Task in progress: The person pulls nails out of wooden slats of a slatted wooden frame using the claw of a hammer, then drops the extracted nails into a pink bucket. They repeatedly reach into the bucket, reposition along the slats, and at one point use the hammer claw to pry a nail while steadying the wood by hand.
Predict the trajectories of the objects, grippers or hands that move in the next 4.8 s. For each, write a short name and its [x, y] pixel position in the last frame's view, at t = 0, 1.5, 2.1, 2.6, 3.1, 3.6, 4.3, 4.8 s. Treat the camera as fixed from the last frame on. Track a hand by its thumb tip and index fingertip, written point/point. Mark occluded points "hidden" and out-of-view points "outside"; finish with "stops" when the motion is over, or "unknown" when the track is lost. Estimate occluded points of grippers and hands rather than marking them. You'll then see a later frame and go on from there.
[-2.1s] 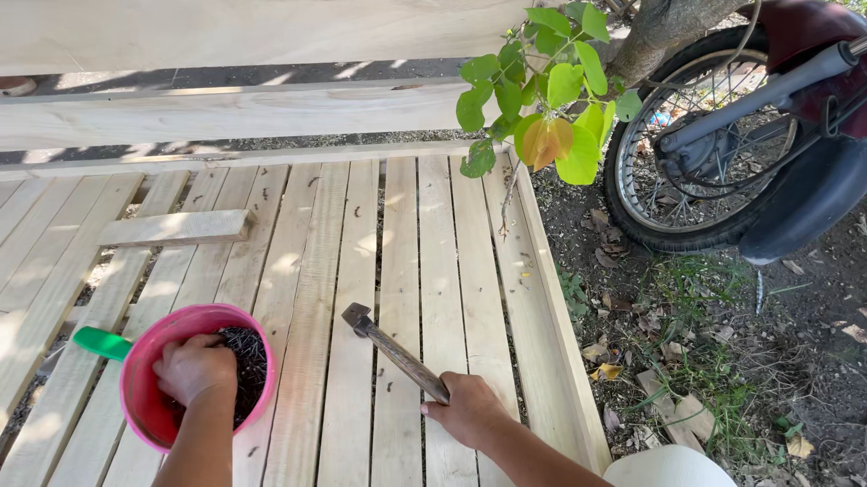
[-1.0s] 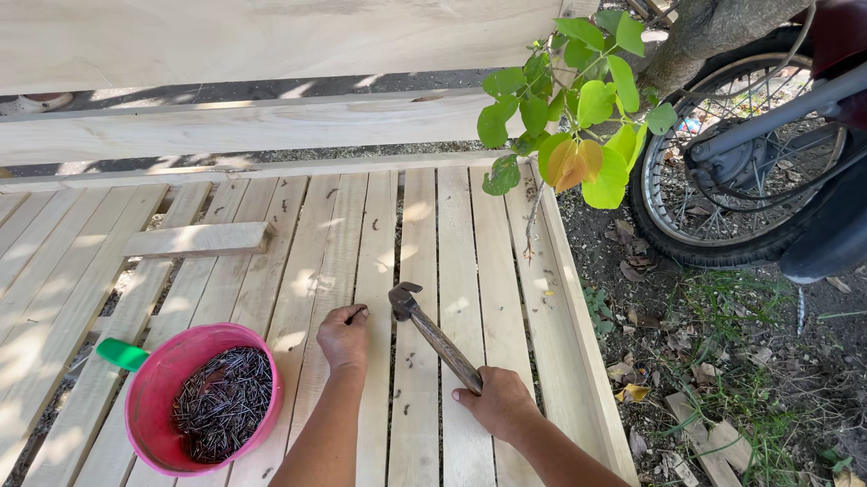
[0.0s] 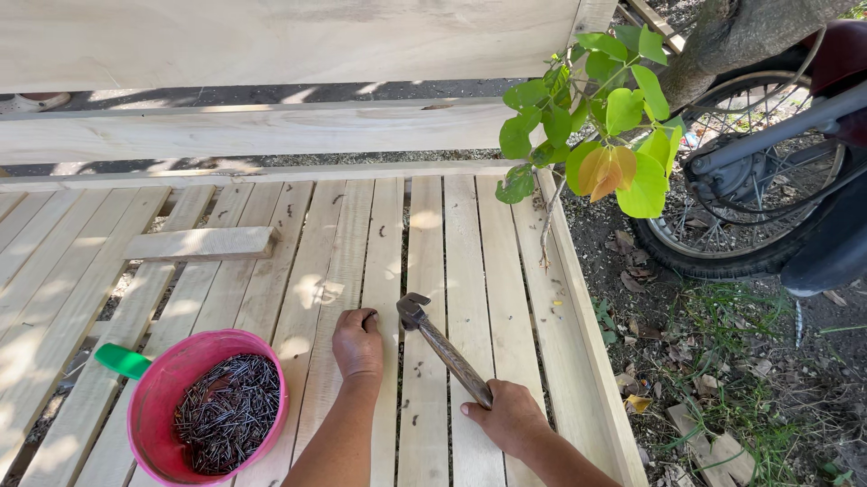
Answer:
claw hammer with wooden handle: [447, 354] [409, 333] [435, 337] [445, 348] stops
small metal nail: [370, 318] hidden hidden [364, 301] [395, 291] [385, 300] [370, 311] [369, 312]
left hand: [372, 314]/[373, 313] [373, 341]/[376, 338] [382, 334]/[390, 325] [370, 299]/[369, 297] [371, 301]/[376, 291] [389, 301]/[393, 297] [376, 310]/[376, 305] [372, 311]/[373, 309]
right hand: [462, 408]/[491, 418] [430, 383]/[458, 385] [450, 391]/[481, 400] [461, 403]/[489, 412] stops

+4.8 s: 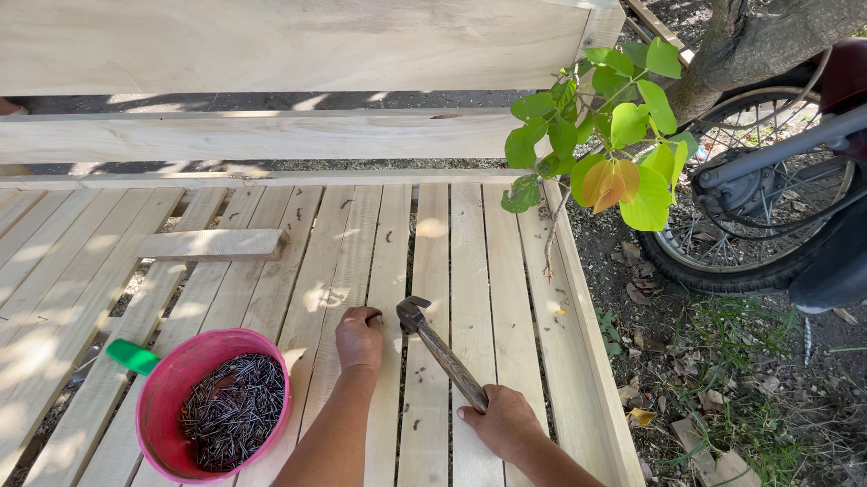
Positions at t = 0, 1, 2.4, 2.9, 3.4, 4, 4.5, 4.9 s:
claw hammer with wooden handle: [444, 356] [425, 335] [423, 338] [423, 336] [429, 334] [399, 365] [405, 361] [406, 359]
left hand: [377, 316]/[377, 313] [384, 326]/[384, 325] [381, 346]/[383, 341] [380, 342]/[383, 338] [381, 342]/[384, 336] [285, 377]/[260, 356] [259, 361]/[258, 361] [249, 364]/[251, 358]
right hand: [459, 412]/[484, 423] [437, 395]/[463, 411] [434, 393]/[462, 407] [438, 396]/[459, 411] [438, 392]/[462, 406] [422, 417]/[448, 418] stops

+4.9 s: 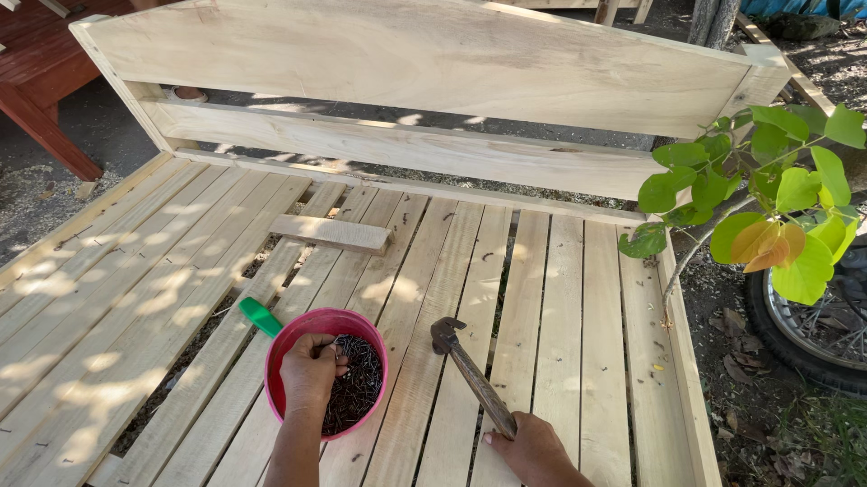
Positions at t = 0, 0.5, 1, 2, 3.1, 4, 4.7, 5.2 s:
claw hammer with wooden handle: [473, 376] [472, 376] [467, 375] [476, 373] [475, 356] [464, 336] [461, 327] [454, 329]
small metal nail: [324, 346] [330, 348] [341, 331] [419, 328] [424, 328] hidden hidden hidden
left hand: [333, 345]/[335, 339] [329, 351]/[336, 337] [347, 335]/[350, 314] [424, 324]/[422, 321] [424, 329]/[426, 326] [417, 341]/[417, 332] [428, 353]/[432, 347] [427, 352]/[431, 346]
right hand: [486, 438]/[508, 449] [485, 435]/[511, 446] [476, 434]/[502, 447] [478, 436]/[500, 456] [479, 415]/[503, 437] [469, 391]/[493, 412] [465, 388]/[488, 405] [469, 390]/[492, 404]

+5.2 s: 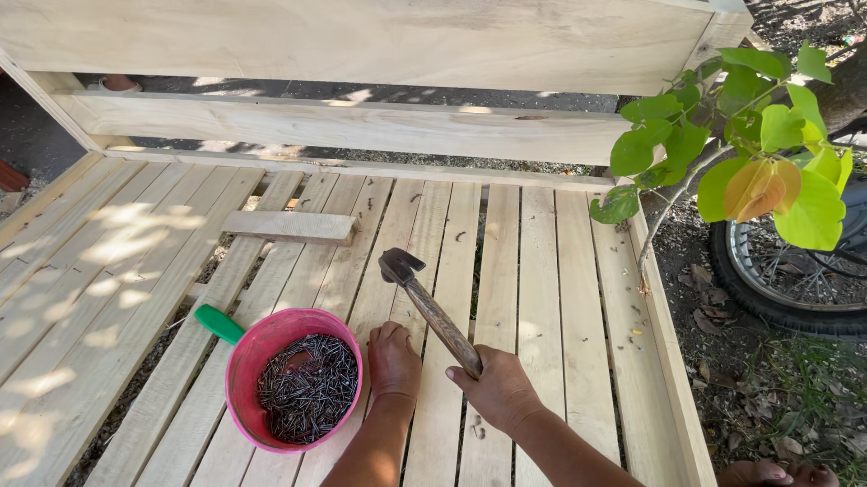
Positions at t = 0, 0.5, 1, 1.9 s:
claw hammer with wooden handle: [432, 314] [438, 318] [438, 328] [447, 353]
left hand: [406, 339]/[410, 333] [407, 340]/[410, 335] [406, 339]/[410, 333] [323, 333]/[317, 323]
right hand: [452, 374]/[477, 385] [456, 376]/[480, 387] [455, 380]/[477, 391] [463, 411]/[485, 413]

